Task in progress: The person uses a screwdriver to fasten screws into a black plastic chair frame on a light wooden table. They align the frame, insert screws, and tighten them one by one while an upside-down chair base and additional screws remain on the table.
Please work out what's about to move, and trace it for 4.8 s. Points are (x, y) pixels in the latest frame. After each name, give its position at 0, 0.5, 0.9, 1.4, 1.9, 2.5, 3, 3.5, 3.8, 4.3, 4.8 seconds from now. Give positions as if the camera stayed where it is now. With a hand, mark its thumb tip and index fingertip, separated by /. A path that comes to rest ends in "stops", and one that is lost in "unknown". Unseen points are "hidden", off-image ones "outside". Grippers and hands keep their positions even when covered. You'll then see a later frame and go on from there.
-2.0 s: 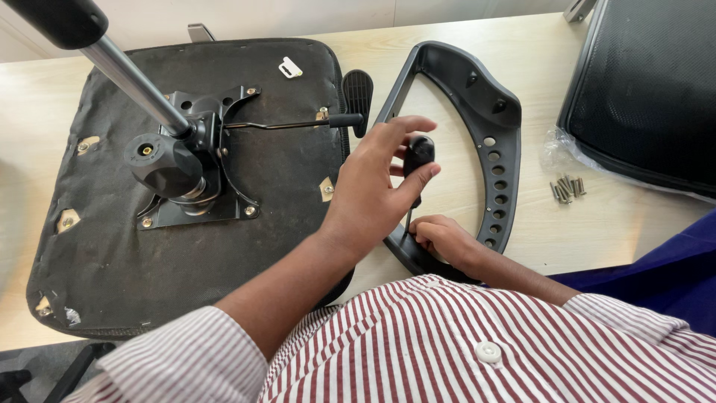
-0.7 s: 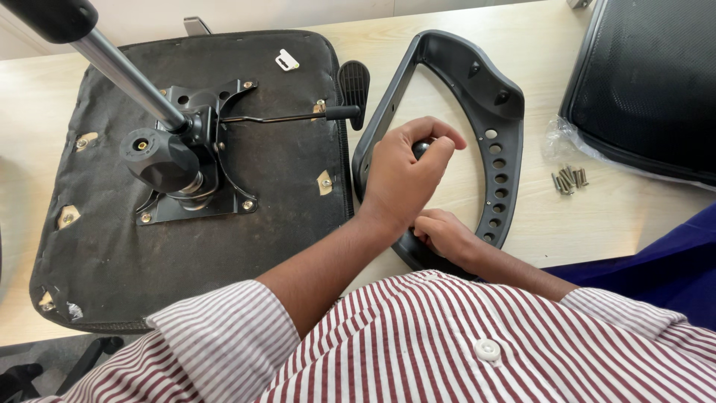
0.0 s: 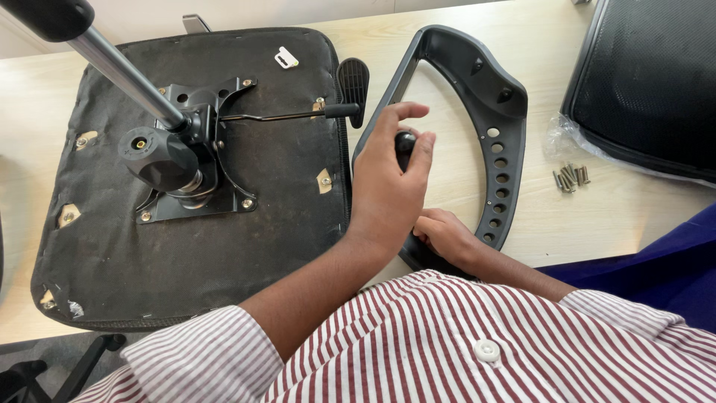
black-handled screwdriver: (405, 151) (424, 154) (421, 184) (420, 175) (419, 172) (300, 176) (311, 184) (307, 185) (298, 195) stops
left hand: (427, 141)/(420, 118) (447, 145)/(454, 148) (456, 160)/(464, 170) (446, 152)/(454, 147) (463, 156)/(464, 154) (346, 81)/(347, 91) (362, 130)/(358, 129) (359, 131)/(355, 131) (352, 136)/(348, 139) stops
right hand: (416, 219)/(418, 237) (419, 224)/(421, 238) (419, 228)/(409, 235) (420, 227)/(409, 234) (419, 228)/(409, 235) (410, 214)/(400, 216) (383, 200)/(382, 205) (377, 178)/(375, 182) stops

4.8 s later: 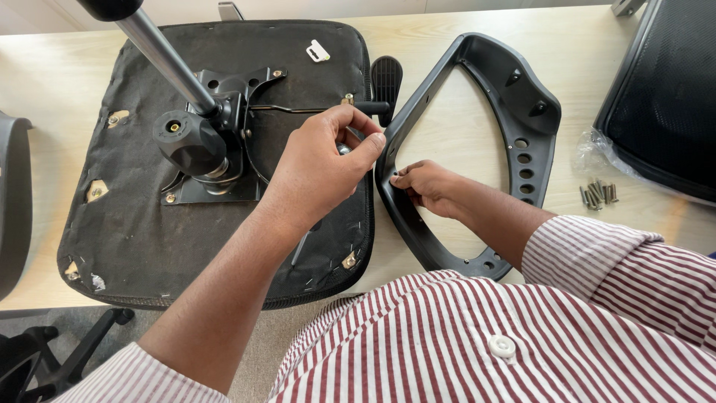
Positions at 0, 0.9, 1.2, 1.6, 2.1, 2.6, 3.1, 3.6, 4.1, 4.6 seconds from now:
black-handled screwdriver: (322, 193) hidden hidden hidden hidden hidden hidden hidden (293, 257) (295, 256)
black plastic armrest frame: (533, 142) (528, 139) (528, 138) (528, 137) (526, 136) (531, 138) (549, 146) (547, 153) (544, 152) (549, 156)
small metal screw: (397, 174) hidden hidden hidden hidden (413, 209) hidden hidden hidden hidden
left hand: (381, 138)/(375, 139) (384, 159)/(361, 149) (389, 156)/(372, 153) (386, 154)/(371, 149) (386, 154)/(370, 151) (383, 159)/(368, 151) (387, 173)/(376, 149) (392, 197)/(379, 170) (391, 223)/(375, 217) (392, 228)/(376, 220)
right hand: (391, 180)/(392, 181) (393, 162)/(386, 174) (392, 166)/(383, 169) (394, 166)/(387, 174) (399, 184)/(399, 193) (403, 196)/(404, 205) (412, 209)/(410, 216) (406, 192)/(403, 191) (403, 224)/(405, 225) (423, 232)/(417, 235)

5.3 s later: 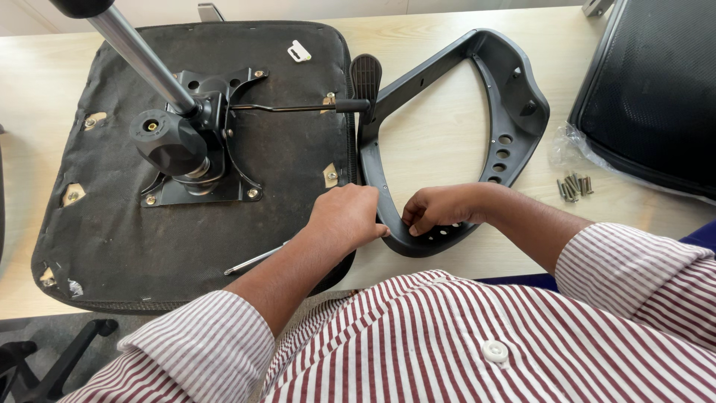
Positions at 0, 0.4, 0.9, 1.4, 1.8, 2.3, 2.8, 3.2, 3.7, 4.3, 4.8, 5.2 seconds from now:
black-handled screwdriver: (286, 244) (286, 245) (289, 245) (360, 165) (360, 115) (409, 138) (418, 140) (422, 143) (429, 144) (434, 169) (443, 164) (434, 165)
left hand: (386, 239)/(361, 221) (387, 239)/(363, 218) (382, 228)/(365, 213) (376, 164)/(369, 153) (395, 64)/(400, 74) (440, 97)/(443, 94) (449, 104)/(451, 99) (453, 109)/(457, 106) (468, 115)/(469, 115) (464, 137)/(486, 129) (481, 150)/(481, 115) (464, 125)/(470, 131)
right hand: (413, 235)/(408, 229) (423, 239)/(427, 233) (430, 227)/(426, 230) (432, 215)/(426, 222) (435, 208)/(423, 217) (434, 211)/(425, 220) (433, 213)/(426, 214) (433, 216)/(433, 219) (431, 219)/(432, 220) (431, 221)/(432, 225) (428, 213)/(426, 216) (430, 225)/(431, 223)

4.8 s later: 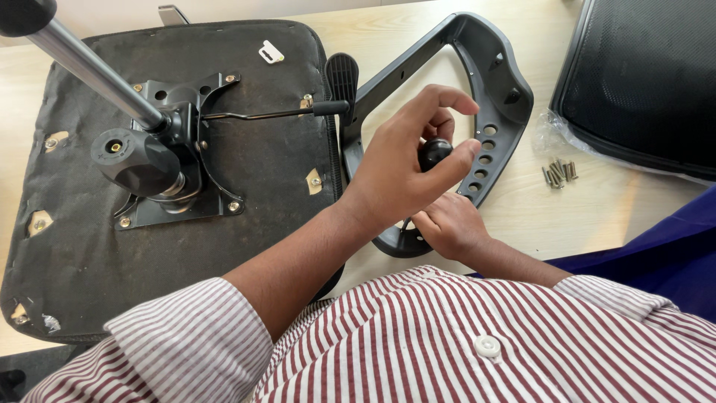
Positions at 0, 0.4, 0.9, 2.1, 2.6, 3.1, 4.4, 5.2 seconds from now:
black-handled screwdriver: (428, 168) (419, 170) (425, 167) (414, 159) (417, 161) (421, 164) (421, 168) (426, 172)
left hand: (468, 151)/(466, 114) (449, 127)/(455, 131) (442, 131)/(461, 115) (432, 140)/(440, 121) (437, 146)/(443, 129) (451, 145)/(456, 126) (443, 149)/(456, 126) (449, 151)/(465, 128)

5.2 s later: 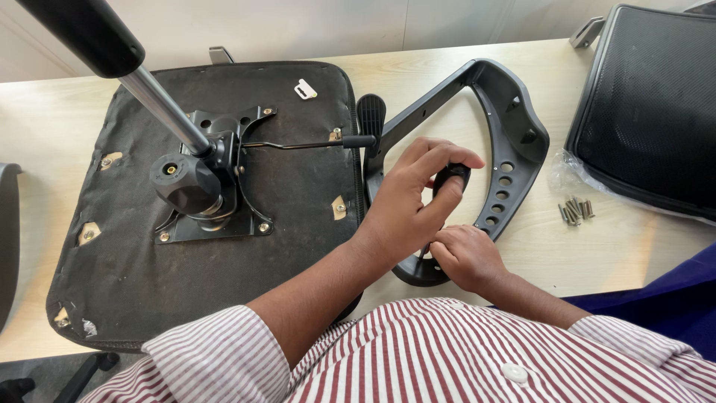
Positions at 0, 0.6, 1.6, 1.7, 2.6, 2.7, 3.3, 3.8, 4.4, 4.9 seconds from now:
left hand: (464, 181)/(479, 162) (466, 183)/(463, 157) (475, 187)/(476, 163) (469, 184)/(474, 162) (476, 188)/(486, 163) (468, 191)/(481, 168) (474, 190)/(465, 180) (466, 183)/(465, 158) (464, 187)/(463, 156) (447, 169)/(470, 146)

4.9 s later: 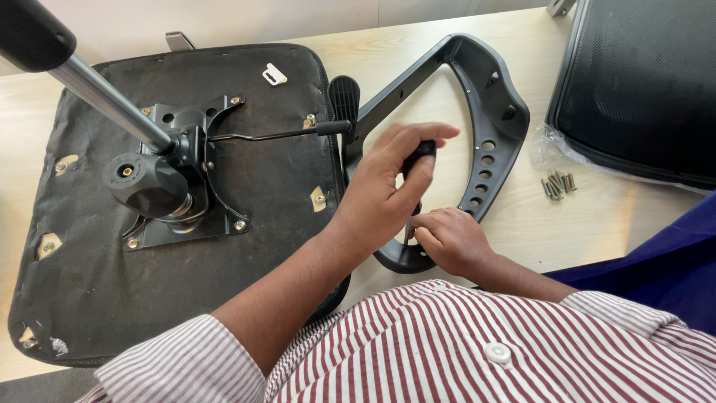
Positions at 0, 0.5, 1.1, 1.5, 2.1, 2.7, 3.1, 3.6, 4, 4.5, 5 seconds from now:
black-handled screwdriver: (416, 179) (415, 180) (421, 180) (417, 182) (415, 181) (418, 181) (428, 184) (416, 179) (420, 186) (414, 173) (437, 181)
left hand: (431, 155)/(454, 130) (429, 153)/(441, 137) (444, 162)/(447, 142) (440, 164)/(443, 148) (443, 162)/(434, 135) (448, 162)/(449, 141) (455, 167)/(451, 145) (426, 146)/(436, 141) (441, 136)/(452, 150) (439, 144)/(455, 145) (464, 164)/(479, 176)

